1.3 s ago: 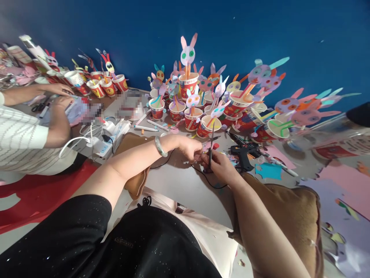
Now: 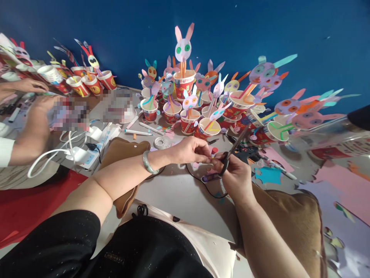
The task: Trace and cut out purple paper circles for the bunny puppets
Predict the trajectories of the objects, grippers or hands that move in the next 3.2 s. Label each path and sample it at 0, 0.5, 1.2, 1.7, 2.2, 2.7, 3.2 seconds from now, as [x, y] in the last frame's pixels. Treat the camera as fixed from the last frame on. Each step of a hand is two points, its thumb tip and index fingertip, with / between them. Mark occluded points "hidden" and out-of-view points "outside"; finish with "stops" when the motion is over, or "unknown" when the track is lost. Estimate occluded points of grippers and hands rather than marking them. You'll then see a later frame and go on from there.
black-handled scissors: [231, 153] [243, 151] [217, 156] stops
small purple paper piece: [212, 158] [220, 156] [213, 145] stops
left hand: [215, 165]/[208, 159] [224, 153]/[214, 157] [218, 139]/[210, 144] [219, 141]/[211, 146] [219, 142]/[213, 146] [218, 141]/[212, 146] [216, 141]/[210, 146]
right hand: [212, 160]/[214, 161] [220, 154]/[221, 161] [204, 171]/[206, 167] [204, 171]/[206, 169] [205, 169]/[207, 171] [205, 168]/[209, 172] [205, 166]/[210, 173]

